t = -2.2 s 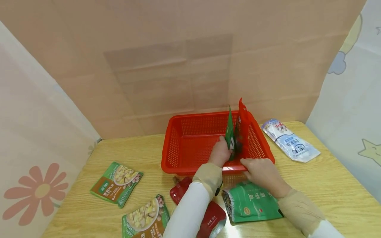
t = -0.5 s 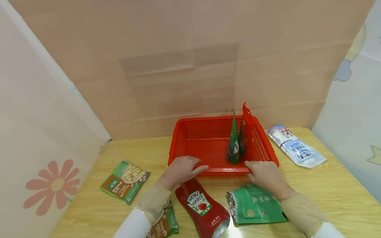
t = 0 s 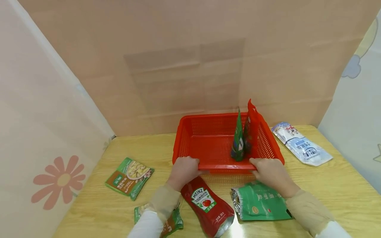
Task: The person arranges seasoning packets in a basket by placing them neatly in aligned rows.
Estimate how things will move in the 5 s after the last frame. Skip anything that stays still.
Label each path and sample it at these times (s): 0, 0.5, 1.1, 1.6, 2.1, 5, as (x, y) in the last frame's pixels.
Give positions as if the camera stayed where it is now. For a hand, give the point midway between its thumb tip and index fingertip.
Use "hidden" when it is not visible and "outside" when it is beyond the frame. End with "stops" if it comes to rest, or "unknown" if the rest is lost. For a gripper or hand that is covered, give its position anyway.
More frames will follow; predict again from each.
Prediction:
right hand: (259, 169) (258, 169) (256, 169) (256, 169) (256, 171) (273, 199)

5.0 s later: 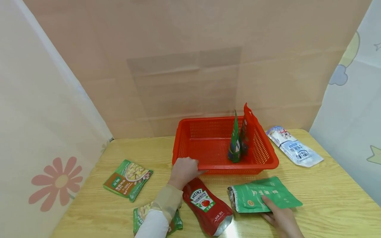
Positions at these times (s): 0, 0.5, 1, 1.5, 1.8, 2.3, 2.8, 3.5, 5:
green pouch with white lettering: (263, 196) (265, 197) (278, 197) (291, 192) (297, 182) (293, 164) (263, 133) (227, 118) (220, 133)
right hand: (269, 199) (275, 201) (282, 199) (297, 194) (302, 186) (294, 171) (263, 140) (229, 122) (226, 134)

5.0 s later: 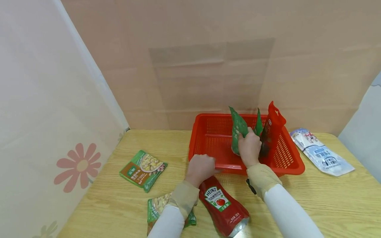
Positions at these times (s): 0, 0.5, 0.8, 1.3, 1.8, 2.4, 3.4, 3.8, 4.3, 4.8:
right hand: (246, 133) (249, 133) (249, 133) (244, 141) (245, 150) (247, 150) (247, 152) (245, 153) (246, 160) (258, 162)

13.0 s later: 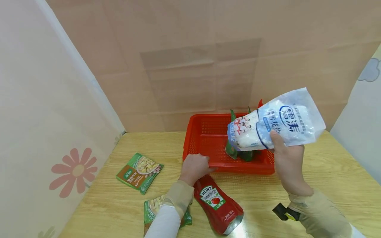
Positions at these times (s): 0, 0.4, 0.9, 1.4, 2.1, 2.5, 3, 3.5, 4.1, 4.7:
white and blue salt bag: (275, 123) (246, 119) (228, 124) (222, 128) (220, 131) stops
right hand: (284, 124) (250, 122) (233, 130) (229, 132) (227, 132) (226, 136) (226, 146) (227, 145) (226, 148) (233, 156)

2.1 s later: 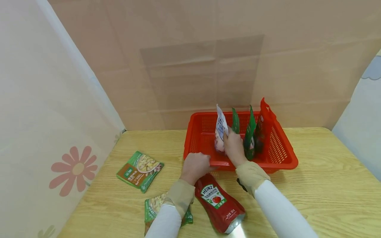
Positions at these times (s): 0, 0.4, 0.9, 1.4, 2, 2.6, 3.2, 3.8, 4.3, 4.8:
right hand: (228, 130) (228, 135) (227, 145) (228, 144) (228, 147) (234, 155) (252, 171) (261, 170) stops

